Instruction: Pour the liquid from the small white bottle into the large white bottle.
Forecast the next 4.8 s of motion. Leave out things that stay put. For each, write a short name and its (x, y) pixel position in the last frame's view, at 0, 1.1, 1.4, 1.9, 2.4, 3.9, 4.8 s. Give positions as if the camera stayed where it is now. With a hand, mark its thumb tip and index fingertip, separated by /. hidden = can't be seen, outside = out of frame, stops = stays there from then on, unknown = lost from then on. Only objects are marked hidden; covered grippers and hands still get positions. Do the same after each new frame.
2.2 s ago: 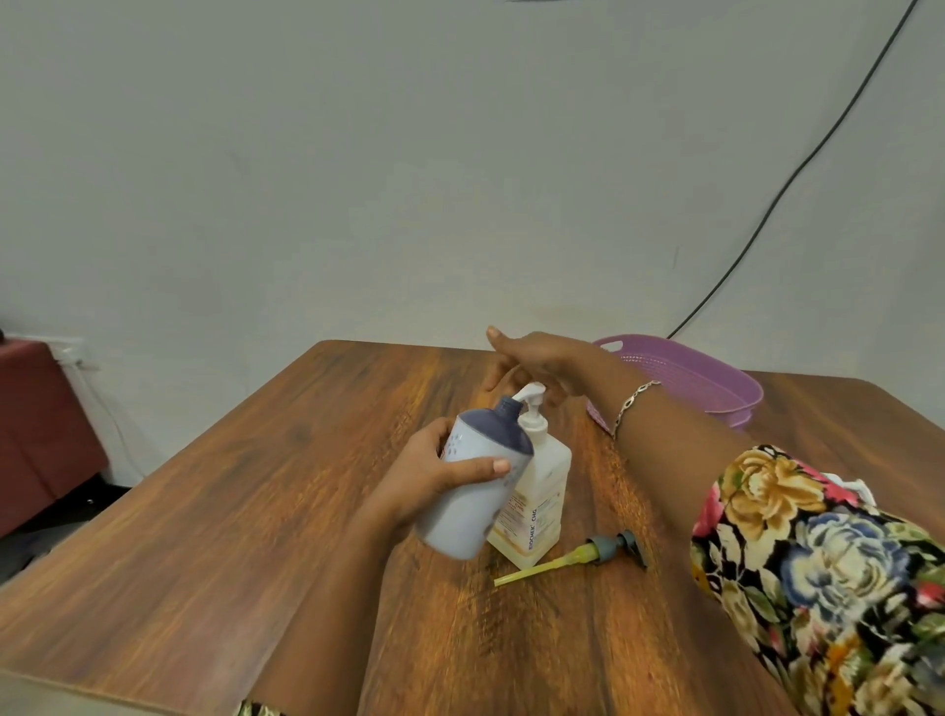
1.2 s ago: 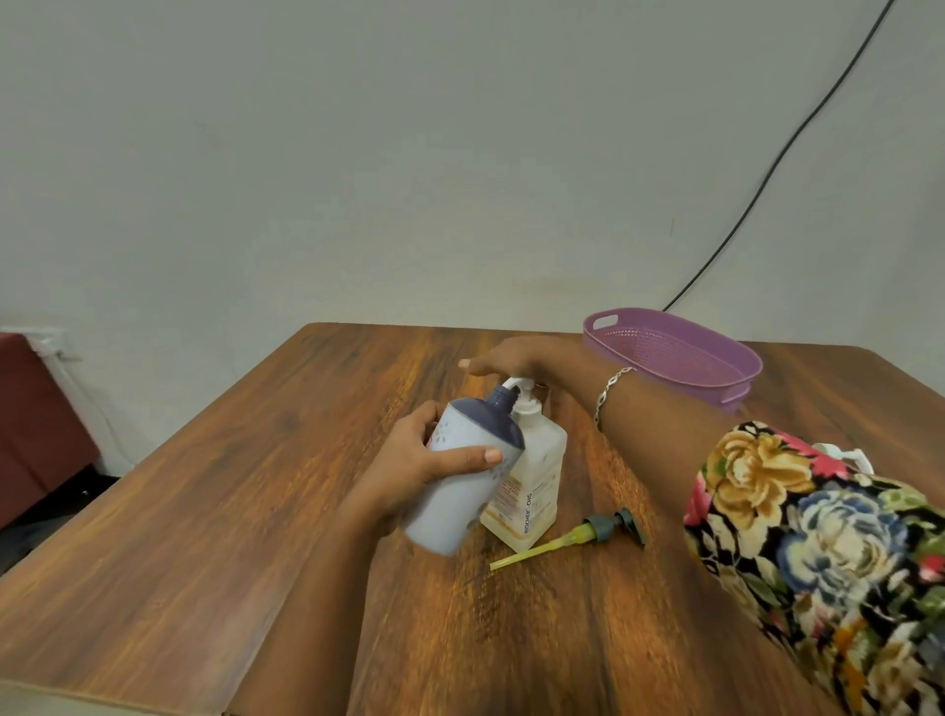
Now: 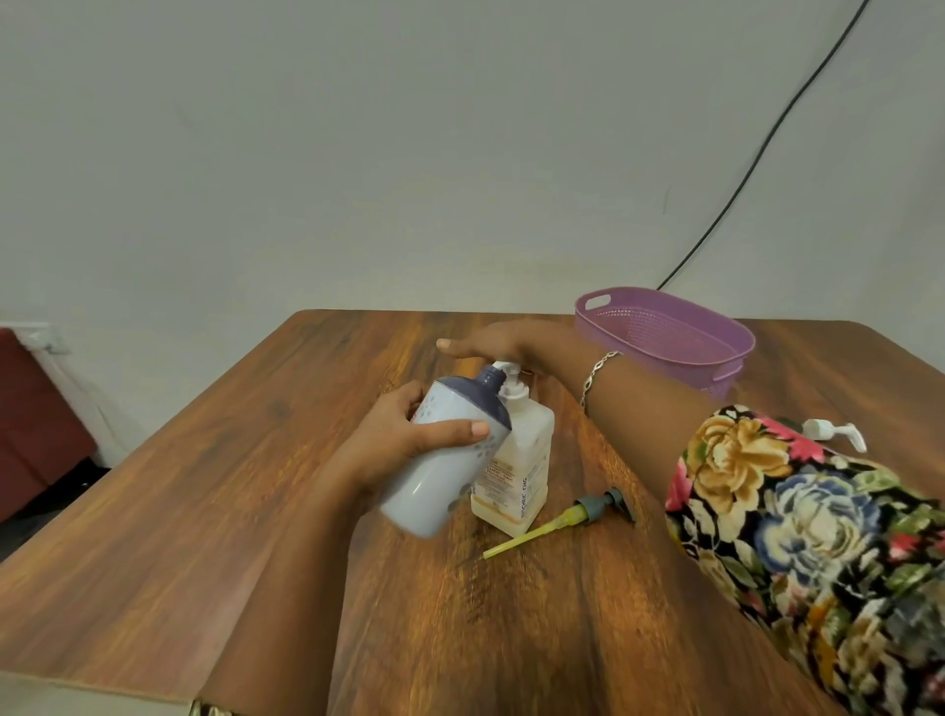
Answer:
right hand: (436, 340)/(468, 363) (432, 336)/(470, 361) (445, 344)/(480, 358) (445, 338)/(484, 367) (449, 341)/(486, 356) (465, 348)/(490, 380) (448, 323)/(479, 361)

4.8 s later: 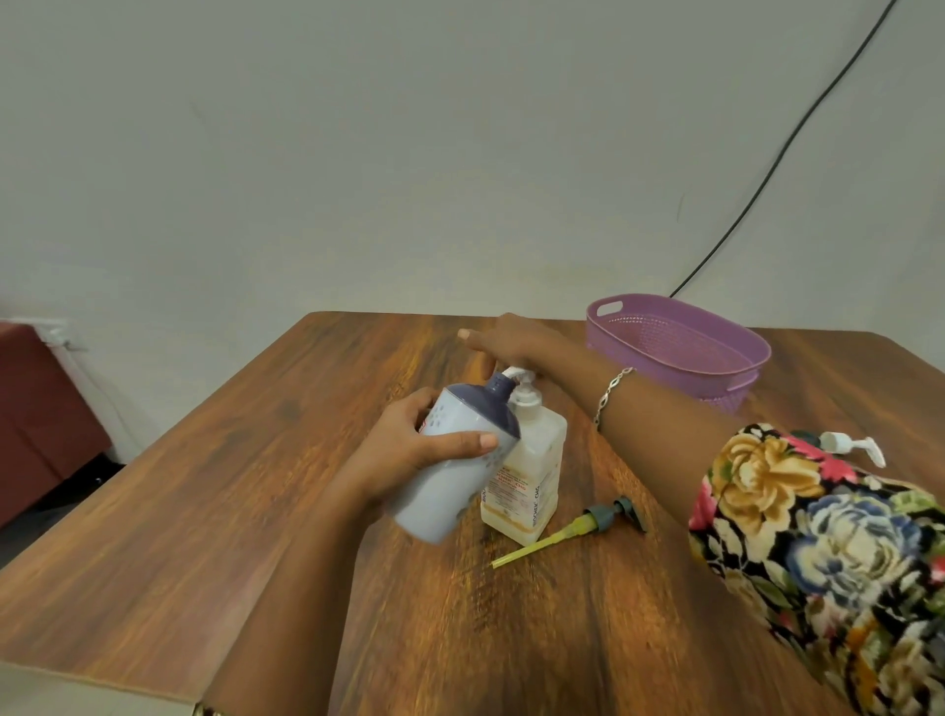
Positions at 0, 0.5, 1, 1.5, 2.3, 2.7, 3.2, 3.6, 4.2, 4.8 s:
right hand: (459, 329)/(489, 367) (466, 331)/(495, 353) (470, 334)/(499, 368) (471, 342)/(497, 373) (475, 333)/(490, 359) (494, 367)/(504, 380) (493, 355)/(503, 367) (481, 351)/(488, 367) (496, 353)/(505, 367) (478, 341)/(482, 367)

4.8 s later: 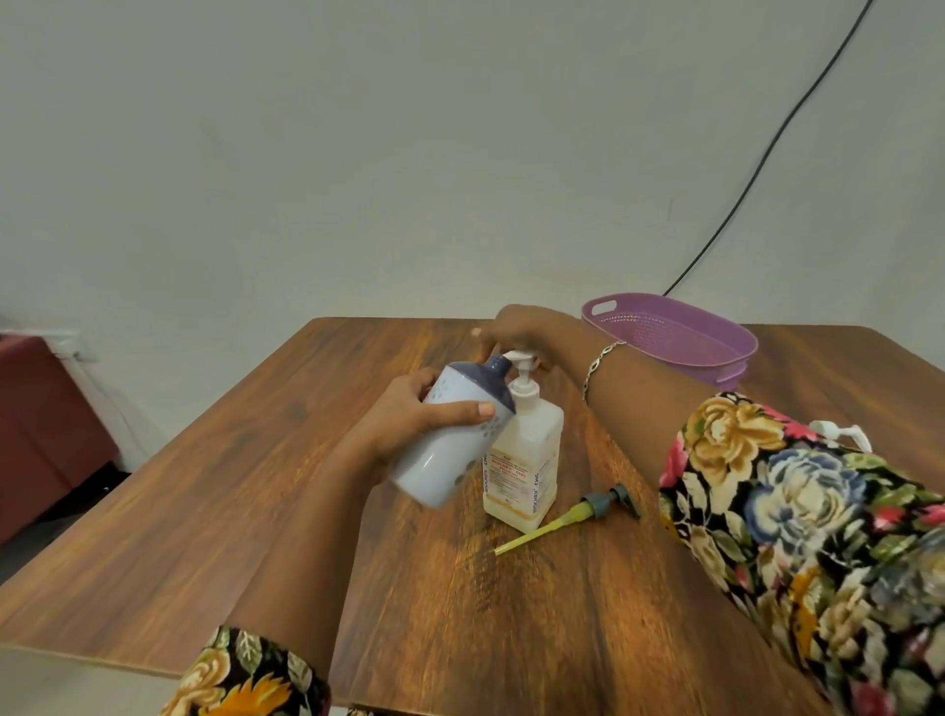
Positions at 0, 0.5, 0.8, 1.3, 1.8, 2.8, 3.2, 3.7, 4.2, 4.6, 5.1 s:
right hand: (478, 337)/(482, 361) (491, 356)/(489, 367) (496, 354)/(505, 371) (503, 351)/(508, 361) (492, 333)/(498, 344) (493, 339)/(493, 348) (507, 335)/(503, 339) (507, 330)/(501, 337) (502, 326)/(501, 334) (480, 320)/(489, 335) (484, 317)/(493, 332)

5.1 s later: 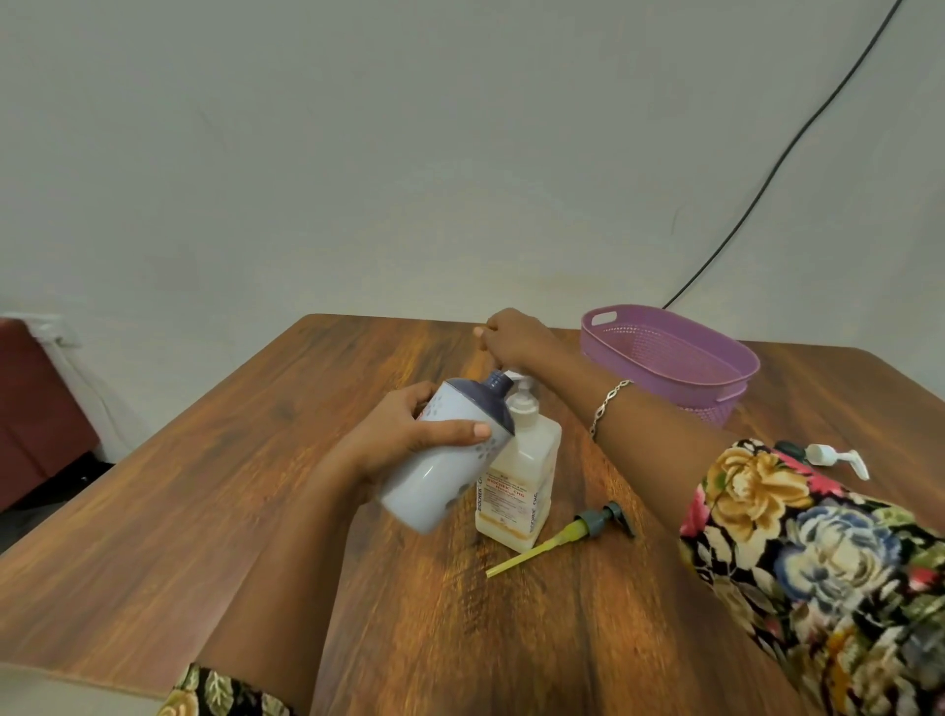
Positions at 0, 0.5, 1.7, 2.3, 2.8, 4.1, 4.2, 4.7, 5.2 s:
right hand: (478, 329)/(487, 343) (480, 329)/(493, 350) (469, 311)/(479, 337) (468, 310)/(472, 339) (471, 303)/(477, 330) (474, 340)/(488, 357) (475, 339)/(487, 356) (484, 343)/(496, 358) (485, 341)/(491, 350)

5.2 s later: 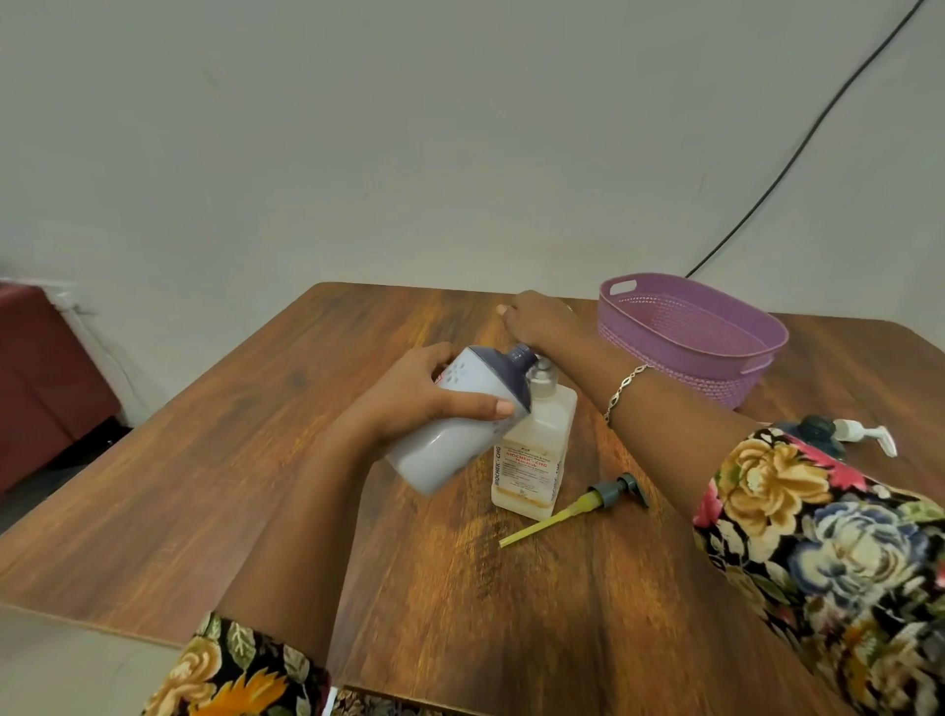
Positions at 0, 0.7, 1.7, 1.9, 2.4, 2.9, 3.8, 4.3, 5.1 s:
right hand: (507, 306)/(513, 316) (501, 301)/(509, 316) (496, 299)/(506, 322) (491, 287)/(499, 310) (499, 290)/(504, 312) (505, 301)/(515, 310) (509, 291)/(515, 309) (507, 288)/(507, 305) (518, 310)/(512, 319)

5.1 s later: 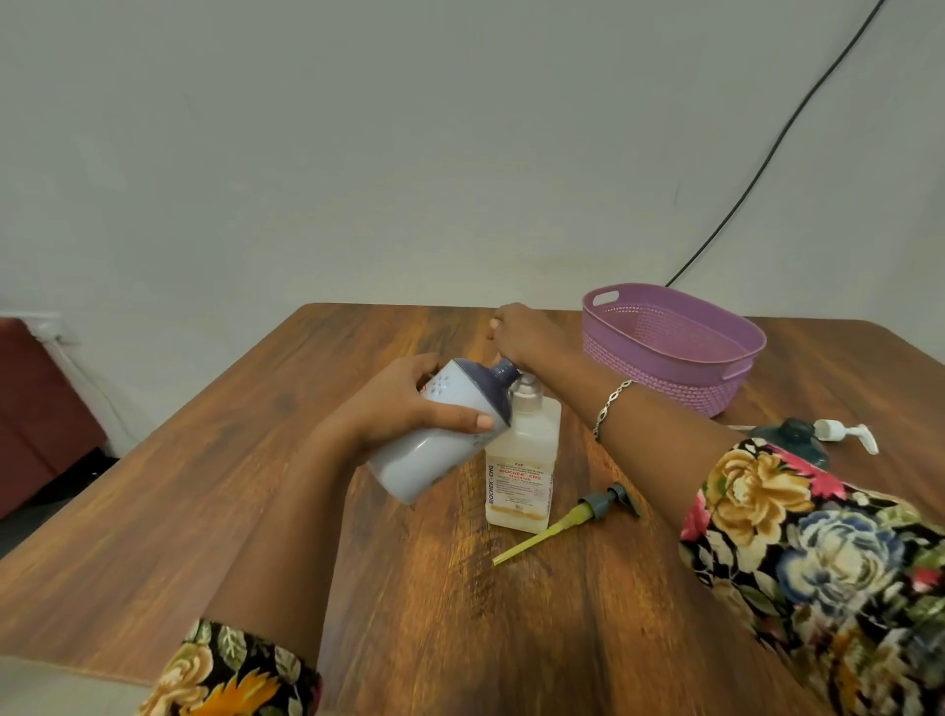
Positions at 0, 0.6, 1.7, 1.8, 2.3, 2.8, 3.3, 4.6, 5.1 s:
right hand: (499, 326)/(494, 335) (501, 327)/(494, 336) (505, 338)/(497, 344) (505, 323)/(494, 327) (507, 330)/(498, 335) (512, 332)/(499, 328) (512, 325)/(493, 326) (469, 312)/(503, 333) (488, 345)/(497, 364)

